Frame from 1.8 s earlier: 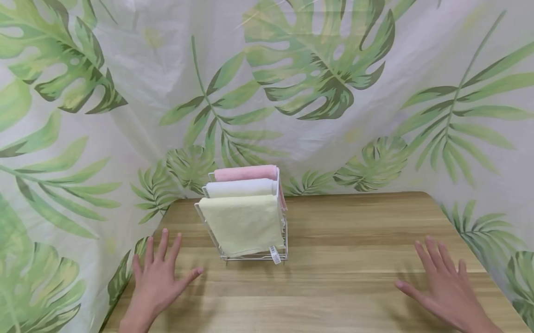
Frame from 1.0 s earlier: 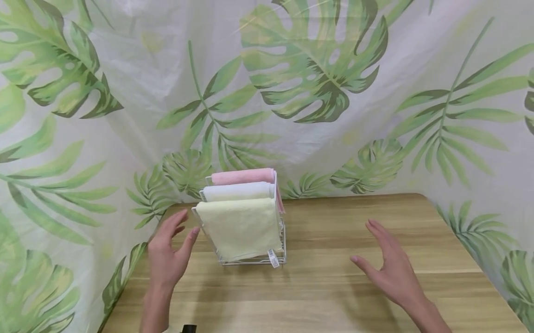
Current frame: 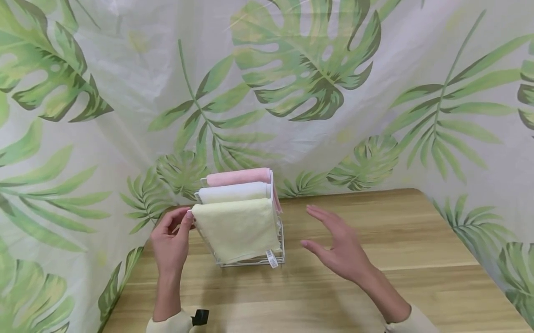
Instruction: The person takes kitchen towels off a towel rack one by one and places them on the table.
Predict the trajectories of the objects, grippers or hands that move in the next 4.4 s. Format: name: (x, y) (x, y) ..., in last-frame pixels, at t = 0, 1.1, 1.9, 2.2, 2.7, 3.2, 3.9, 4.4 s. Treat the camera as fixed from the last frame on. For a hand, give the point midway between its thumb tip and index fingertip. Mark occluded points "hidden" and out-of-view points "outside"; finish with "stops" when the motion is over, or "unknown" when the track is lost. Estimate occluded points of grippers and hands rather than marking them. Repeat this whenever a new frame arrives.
pale yellow towel: (238, 229) (238, 229) (238, 231) (238, 231) (236, 225) (232, 209) (234, 192) (248, 186)
right hand: (294, 225) (237, 205) (226, 209) (225, 207) (222, 199) (220, 179) (225, 158) (245, 151)

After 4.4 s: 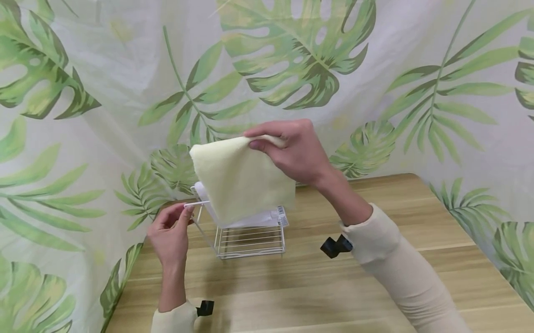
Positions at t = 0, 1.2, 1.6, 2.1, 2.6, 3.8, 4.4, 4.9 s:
pale yellow towel: (244, 179) (315, 173) (324, 187) (326, 209) (321, 227) (320, 268) (316, 254) (315, 251)
right hand: (238, 143) (311, 137) (322, 152) (321, 178) (315, 199) (307, 235) (304, 218) (301, 215)

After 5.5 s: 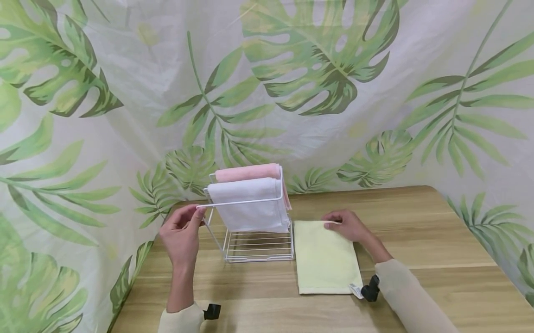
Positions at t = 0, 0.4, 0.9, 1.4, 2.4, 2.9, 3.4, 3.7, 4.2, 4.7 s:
right hand: (313, 222) (313, 224) (312, 220) (300, 203) (261, 176) (246, 177) (238, 182) stops

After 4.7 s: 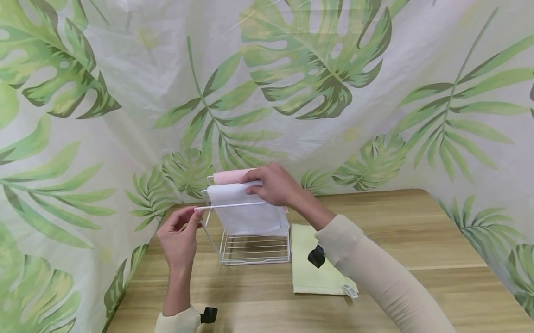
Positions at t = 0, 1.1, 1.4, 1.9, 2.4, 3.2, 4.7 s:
white towel: (247, 206) (240, 190) (238, 184) (233, 171) (235, 155) (273, 162) (349, 172)
right hand: (233, 187) (228, 165) (227, 158) (223, 141) (232, 125) (272, 130) (348, 144)

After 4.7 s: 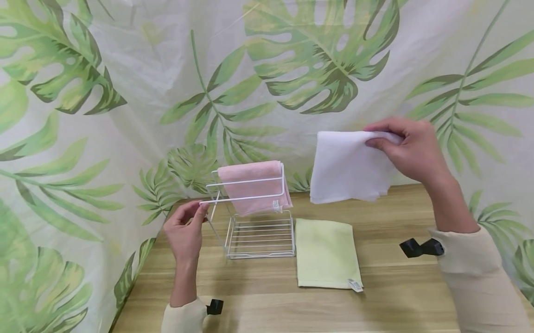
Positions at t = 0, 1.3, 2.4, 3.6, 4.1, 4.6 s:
white towel: (355, 166) (397, 247) (389, 258) (380, 249) (378, 248) (369, 253)
right hand: (353, 139) (384, 220) (379, 227) (363, 219) (362, 217) (343, 199)

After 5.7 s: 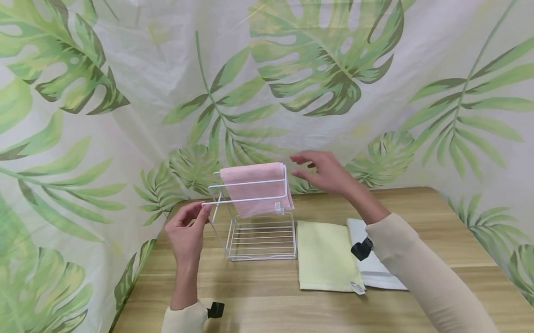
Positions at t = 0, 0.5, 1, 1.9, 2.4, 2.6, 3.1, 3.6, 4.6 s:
pink towel: (256, 189) (256, 189) (256, 189) (257, 190) (259, 191) (259, 190) (258, 187) (256, 172) (258, 149)
right hand: (281, 165) (265, 162) (250, 163) (245, 169) (249, 169) (249, 169) (250, 164) (251, 148) (258, 118)

